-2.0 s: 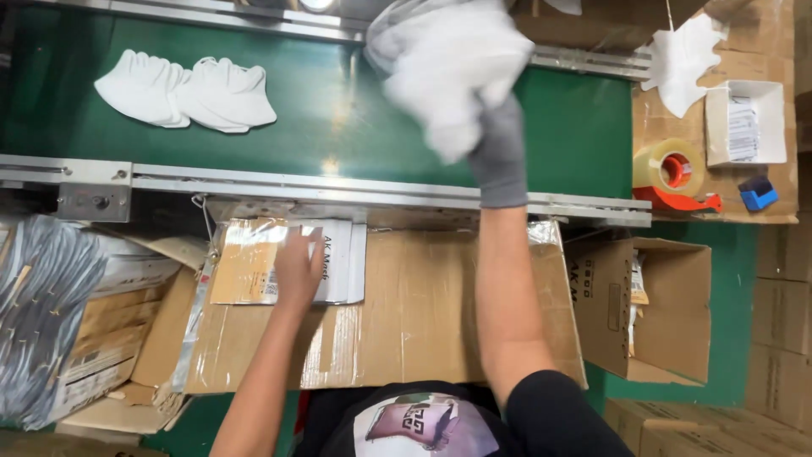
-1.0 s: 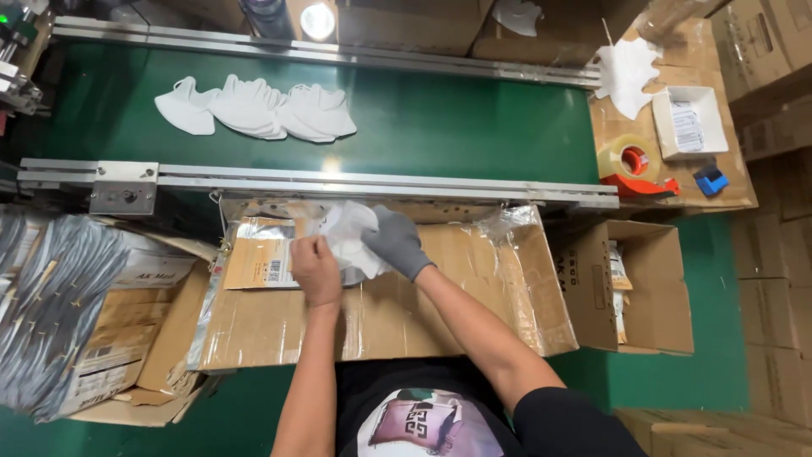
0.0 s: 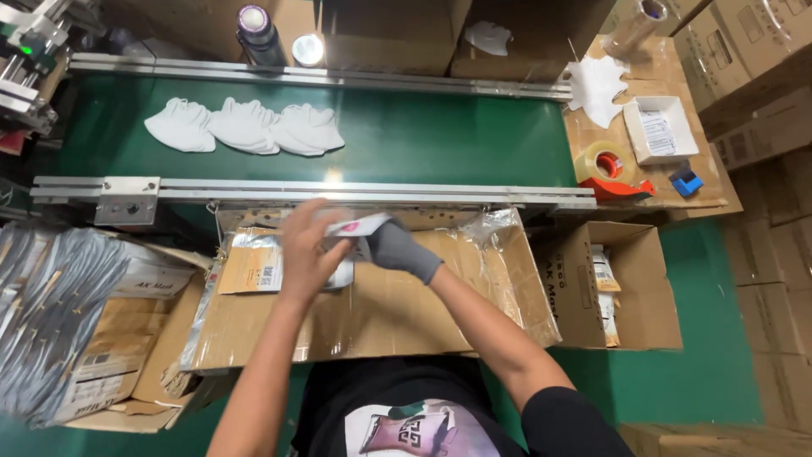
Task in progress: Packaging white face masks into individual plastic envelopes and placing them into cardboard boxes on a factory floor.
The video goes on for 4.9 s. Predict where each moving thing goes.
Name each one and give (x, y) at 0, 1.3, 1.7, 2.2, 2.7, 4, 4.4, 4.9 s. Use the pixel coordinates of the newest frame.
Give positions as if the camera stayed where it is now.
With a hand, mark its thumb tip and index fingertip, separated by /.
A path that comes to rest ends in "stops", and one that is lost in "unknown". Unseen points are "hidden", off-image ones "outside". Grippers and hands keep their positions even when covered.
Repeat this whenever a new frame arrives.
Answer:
white and orange mask envelope: (354, 232) (442, 273) stops
stack of white face masks: (308, 129) (308, 129) (414, 81) (392, 54) (367, 84) (344, 107) (340, 111) (373, 123)
left hand: (348, 246)/(346, 242) (326, 217)/(324, 212) (367, 142)/(356, 140) (327, 123)/(304, 108) (338, 143)/(325, 135) (338, 160)/(329, 142) (343, 165)/(321, 130) (319, 265)/(313, 265)
right hand: (358, 242)/(351, 229) (451, 162)/(459, 164) (407, 141)/(418, 136) (413, 117)/(415, 109) (380, 139)/(379, 128) (350, 157)/(357, 122) (347, 169)/(351, 135) (383, 167)/(388, 148)

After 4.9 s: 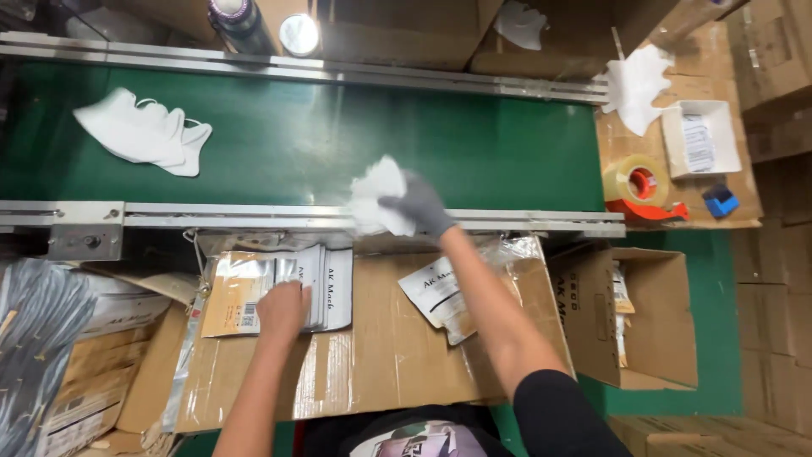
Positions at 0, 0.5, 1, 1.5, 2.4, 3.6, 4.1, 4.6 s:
stack of white face masks: (378, 199) (322, 287) (367, 326) hidden hidden hidden hidden hidden
white and orange mask envelope: (260, 291) (266, 304) (320, 285) (338, 247) (372, 322) (434, 290) stops
stack of white face masks: (152, 135) (152, 135) (152, 135) (152, 135) (152, 135) (152, 135) (297, 138) (299, 121)
left hand: (307, 289)/(301, 288) (325, 293)/(318, 277) (357, 280)/(357, 278) (348, 297)/(370, 298) (362, 314)/(354, 310) (368, 278)/(365, 265) (304, 154)/(284, 128) (295, 137)/(293, 136)
right hand: (382, 190)/(388, 163) (345, 273)/(336, 257) (359, 291)/(370, 265) (368, 273)/(372, 248) (362, 323)/(373, 315) (462, 252)/(482, 238) (306, 128)/(328, 115) (314, 113)/(317, 105)

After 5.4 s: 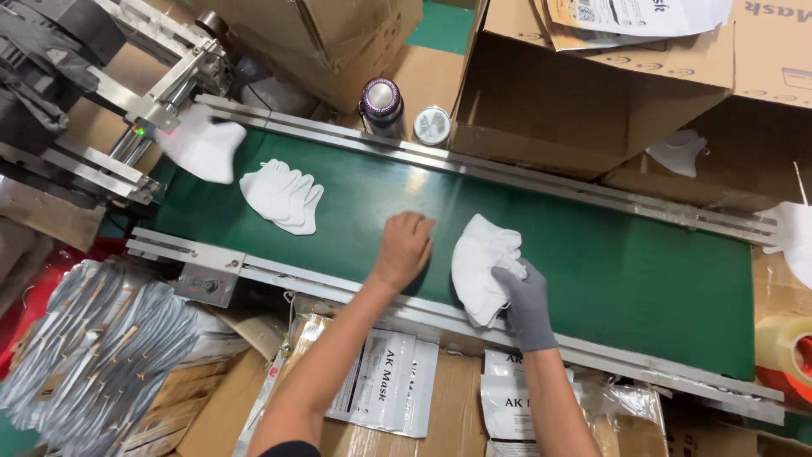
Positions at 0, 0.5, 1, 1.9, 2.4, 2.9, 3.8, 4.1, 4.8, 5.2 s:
stack of white face masks: (485, 268) (462, 232) (554, 374) (554, 379) (547, 374) (545, 349) (455, 280) (485, 328) (498, 369) outside
left hand: (426, 240)/(428, 221) (442, 257)/(444, 253) (461, 296)/(432, 262) (452, 290)/(437, 266) (452, 292)/(438, 269) (416, 227)/(386, 189) (439, 271)/(427, 248) (456, 304)/(427, 240) (382, 373)/(373, 370) (391, 373)/(390, 359)
right hand: (496, 273)/(497, 258) (468, 242)/(468, 229) (548, 327)/(560, 309) (552, 317)/(563, 300) (553, 319)/(562, 301) (549, 319)/(558, 301) (468, 293)/(475, 252) (470, 303)/(478, 260) (483, 321)/(494, 298) (453, 381)/(442, 356)

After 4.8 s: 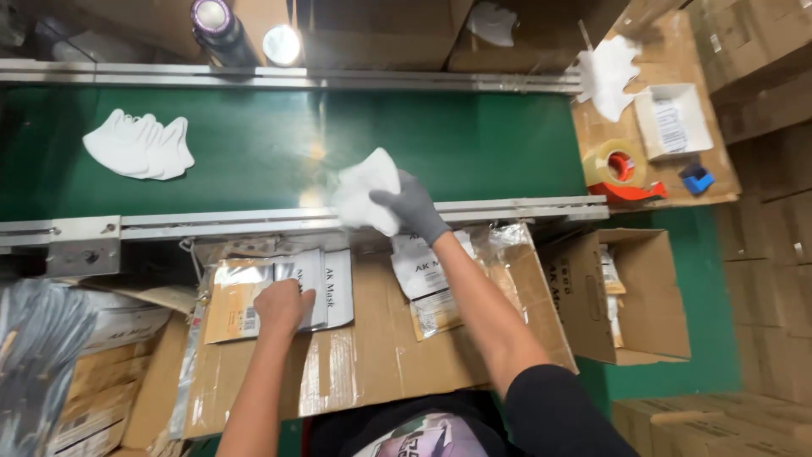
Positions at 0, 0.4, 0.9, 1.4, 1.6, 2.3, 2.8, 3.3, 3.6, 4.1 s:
stack of white face masks: (367, 193) (341, 253) (340, 272) hidden hidden hidden hidden hidden hidden hidden
white and orange mask envelope: (263, 296) (269, 292) (297, 267) (311, 239) (323, 247) (353, 302) (337, 296) (460, 297) (439, 301) hidden
left hand: (306, 284)/(298, 286) (314, 281)/(310, 271) (333, 273)/(331, 270) (316, 284)/(339, 252) (345, 295)/(376, 269) (334, 275)/(332, 267) (296, 257)/(296, 259) (273, 316)/(253, 302) (114, 437)/(58, 447) (94, 428)/outside
right hand: (375, 202)/(381, 181) (360, 253)/(349, 242) (339, 273)/(353, 246) (350, 263)/(344, 246) (351, 268)/(344, 250) (364, 287)/(374, 287) (406, 316)/(403, 311) (492, 291)/(498, 269) (417, 266)/(417, 235) (96, 394)/outside

